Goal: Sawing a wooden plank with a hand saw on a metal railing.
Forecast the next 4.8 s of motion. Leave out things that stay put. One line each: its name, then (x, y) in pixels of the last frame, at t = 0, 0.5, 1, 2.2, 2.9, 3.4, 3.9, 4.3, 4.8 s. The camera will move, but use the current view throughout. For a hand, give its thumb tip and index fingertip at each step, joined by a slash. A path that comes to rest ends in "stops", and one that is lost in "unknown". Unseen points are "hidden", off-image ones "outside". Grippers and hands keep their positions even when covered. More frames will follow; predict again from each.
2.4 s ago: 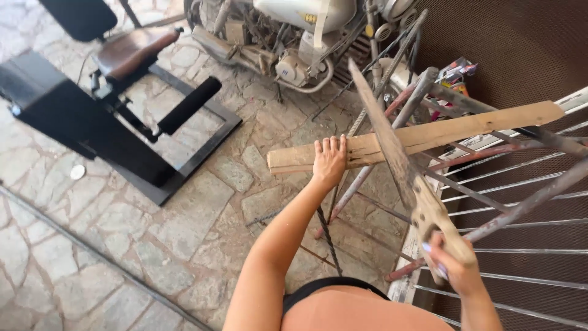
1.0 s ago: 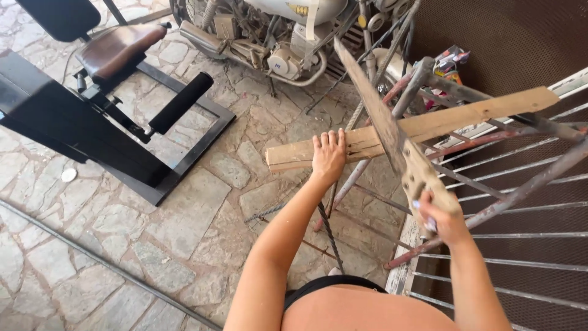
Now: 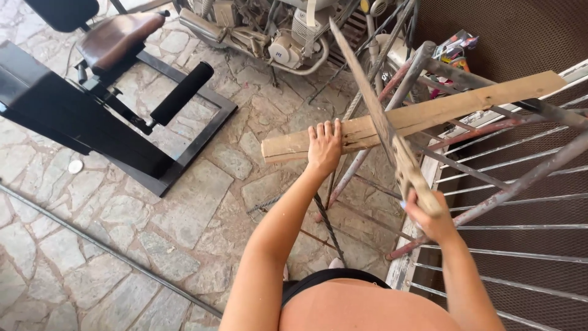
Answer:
hand saw with wooden handle: (390, 140) (392, 151) (398, 152) (387, 126) (398, 141) (427, 159) (457, 165) (425, 167) (400, 151)
long wooden plank: (411, 120) (408, 121) (407, 121) (405, 119) (404, 159) (389, 164) (422, 112) (388, 110) (396, 113)
left hand: (339, 139)/(336, 121) (339, 140)/(336, 121) (338, 138)/(335, 121) (338, 139)/(335, 123) (344, 146)/(348, 129) (332, 155)/(357, 127) (346, 151)/(328, 114) (349, 155)/(326, 119) (346, 153)/(326, 120)
right hand: (400, 202)/(409, 216) (406, 217)/(412, 209) (414, 217)/(417, 217) (405, 185)/(418, 198) (401, 209)/(408, 222) (437, 236)/(438, 242) (459, 276)/(458, 281) (443, 263)/(440, 269) (428, 237)/(430, 249)

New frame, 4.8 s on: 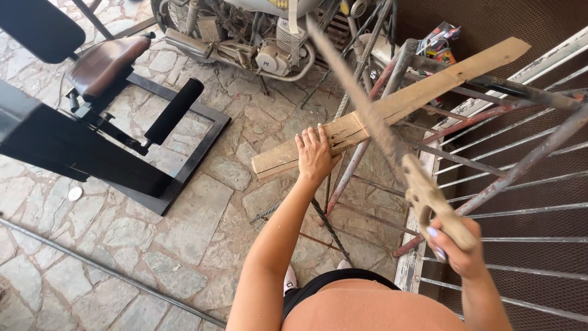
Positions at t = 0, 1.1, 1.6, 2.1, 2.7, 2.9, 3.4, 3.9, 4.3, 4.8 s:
hand saw with wooden handle: (393, 149) (384, 159) (394, 167) (405, 174) (397, 159) (381, 130) (374, 128) (382, 141) (388, 141) (383, 145)
long wooden plank: (388, 110) (391, 109) (367, 123) (378, 118) (395, 109) (393, 109) (392, 110) (389, 112) (392, 111) (393, 110)
left hand: (342, 155)/(319, 124) (327, 145)/(322, 123) stops
right hand: (431, 233)/(433, 245) (435, 221)/(435, 226) unknown

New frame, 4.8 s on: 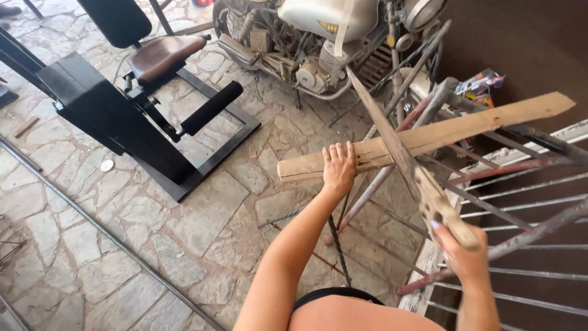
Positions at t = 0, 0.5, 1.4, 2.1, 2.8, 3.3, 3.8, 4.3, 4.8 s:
hand saw with wooden handle: (408, 167) (405, 156) (431, 211) (423, 207) (435, 220) (435, 225) (421, 199) (405, 166) (402, 157)
right hand: (426, 219)/(435, 238) (431, 210)/(434, 214) (463, 284)/(464, 277) (463, 289)/(465, 268) (468, 302)/(471, 310) (469, 304)/(470, 301) (449, 271)/(447, 245) (430, 236)/(431, 211) (421, 208)/(425, 224)

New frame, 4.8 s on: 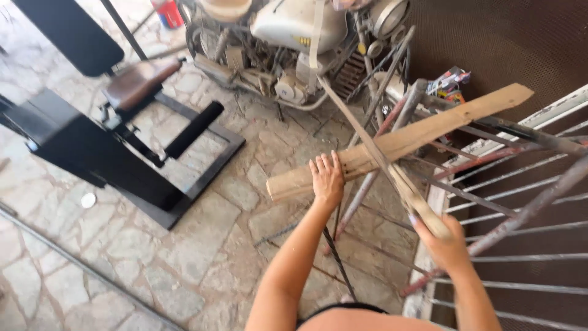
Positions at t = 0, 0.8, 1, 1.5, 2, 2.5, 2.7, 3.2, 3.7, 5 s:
hand saw with wooden handle: (383, 164) (377, 145) (383, 159) (385, 164) (382, 175) (386, 176) (390, 169) (387, 173) (391, 177) (392, 184)
long wooden plank: (399, 143) (398, 143) (397, 143) (398, 146) (398, 147) (399, 149) (386, 153) (381, 155) (382, 153) (399, 147)
right hand: (408, 211)/(413, 226) (398, 187)/(405, 198) (414, 220)/(415, 209) (415, 222)/(416, 208) (414, 237)/(413, 221) (420, 237)/(422, 225) (430, 225)/(429, 233) (421, 235)/(415, 217) (426, 233)/(424, 224) (423, 250)/(427, 256)

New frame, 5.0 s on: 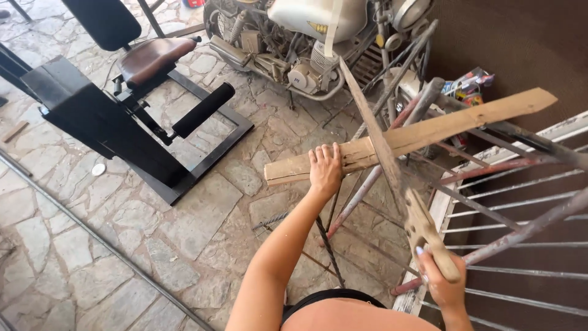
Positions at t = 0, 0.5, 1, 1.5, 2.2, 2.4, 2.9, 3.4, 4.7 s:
hand saw with wooden handle: (395, 177) (396, 179) (395, 176) (381, 157) (383, 162) (395, 179) (422, 226) (448, 250) (449, 280)
right hand: (419, 246)/(422, 253) (423, 239)/(422, 213) (423, 236)/(421, 210) (402, 210)/(409, 223) (409, 222)/(408, 206) (419, 242)/(418, 214) (457, 306)/(461, 317) (495, 294)/(479, 282) outside

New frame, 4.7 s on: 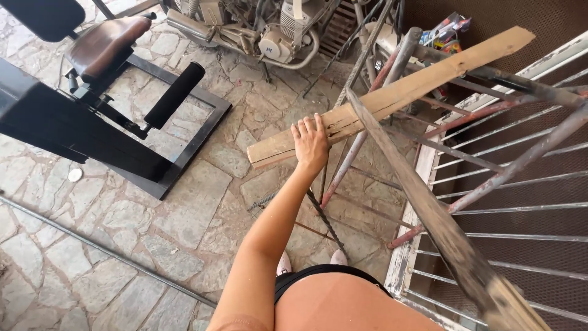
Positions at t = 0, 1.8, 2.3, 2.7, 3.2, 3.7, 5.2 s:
hand saw with wooden handle: (441, 230) (436, 228) (444, 226) (435, 215) (421, 197) (421, 195) (425, 207)
long wooden plank: (389, 99) (395, 94) (393, 84) (385, 90) (384, 92) (385, 89) (377, 96)
right hand: (481, 282)/(478, 276) (479, 270)/(490, 271) (503, 317)/(497, 322) (489, 310)/(491, 290) (464, 271)/(468, 276) (463, 267)/(464, 269) (483, 298)/(496, 308)

